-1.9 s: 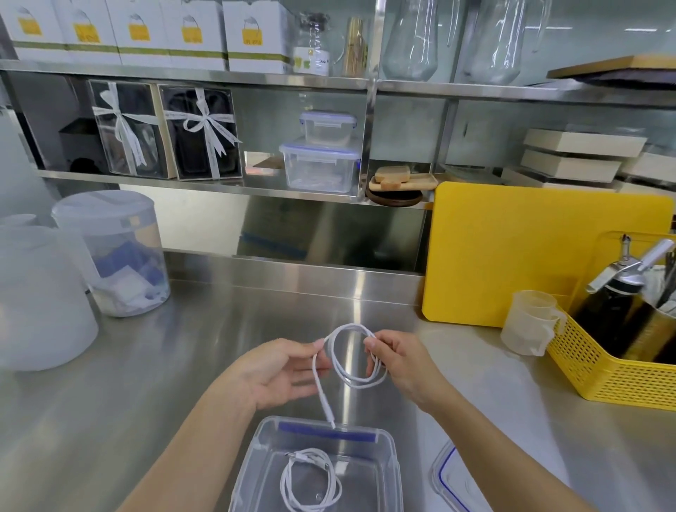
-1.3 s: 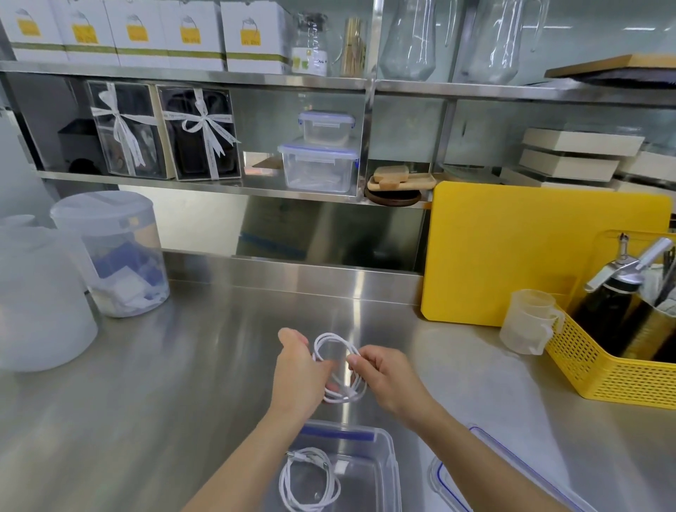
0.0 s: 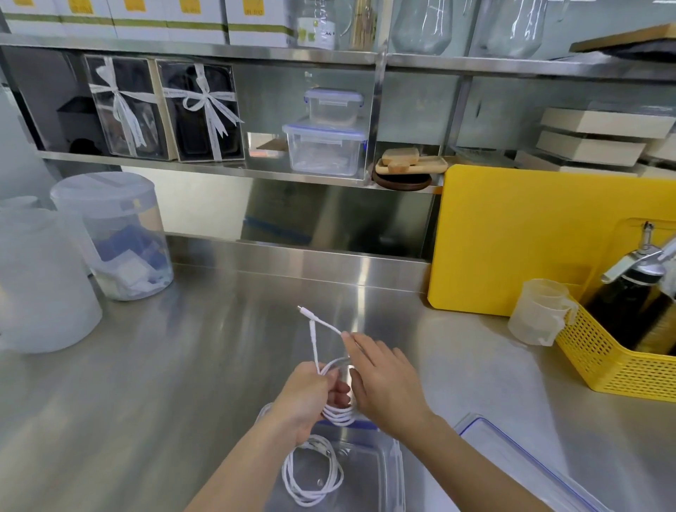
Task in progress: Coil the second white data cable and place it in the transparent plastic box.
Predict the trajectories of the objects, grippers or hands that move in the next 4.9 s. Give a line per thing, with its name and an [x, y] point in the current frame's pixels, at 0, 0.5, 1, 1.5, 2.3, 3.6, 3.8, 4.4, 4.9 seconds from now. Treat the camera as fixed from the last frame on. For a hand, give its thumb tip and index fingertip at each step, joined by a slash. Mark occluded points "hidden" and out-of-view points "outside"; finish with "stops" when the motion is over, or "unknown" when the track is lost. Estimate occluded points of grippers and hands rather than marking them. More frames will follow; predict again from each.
white data cable: [337, 391] [351, 395] [348, 403] [351, 404] [323, 428] [352, 476] stops
white data cable: [312, 470] [312, 470] [312, 470] [312, 470] [312, 470] [312, 470] [312, 470] [290, 476] [292, 485]
left hand: [333, 369]/[349, 383] [348, 368]/[344, 381] [350, 368]/[359, 380] [358, 381]/[355, 397] [337, 384]/[338, 397] [345, 439]/[348, 432] [342, 437]/[330, 433] [281, 464]/[285, 478] [297, 486]/[300, 473]
right hand: [354, 382]/[348, 347] [358, 379]/[353, 359] [354, 367]/[351, 369] [356, 370]/[357, 387] [357, 395]/[359, 394] [371, 445]/[367, 439] [373, 441]/[373, 438] [375, 440]/[375, 443] [366, 442]/[372, 450]

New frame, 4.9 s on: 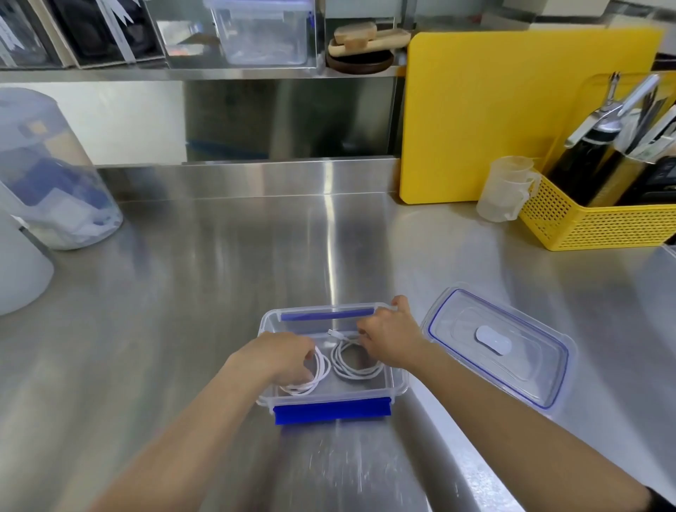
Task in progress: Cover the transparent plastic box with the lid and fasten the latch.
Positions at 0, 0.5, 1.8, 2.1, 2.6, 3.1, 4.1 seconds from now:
clear lid with blue trim: [497, 347] [497, 347] [401, 270] [331, 314] [331, 346] [331, 346] [331, 353]
left hand: [307, 372]/[307, 362] [434, 295]/[422, 260] [347, 241]/[352, 226] [273, 281]/[272, 276] [279, 318]/[282, 311] [289, 303]/[295, 322] [282, 338]/[298, 303]
right hand: [362, 326]/[368, 333] [436, 316]/[443, 284] [450, 270]/[462, 247] [367, 303]/[383, 269] [362, 340]/[373, 309] [373, 300]/[375, 317] [331, 317]/[332, 302]

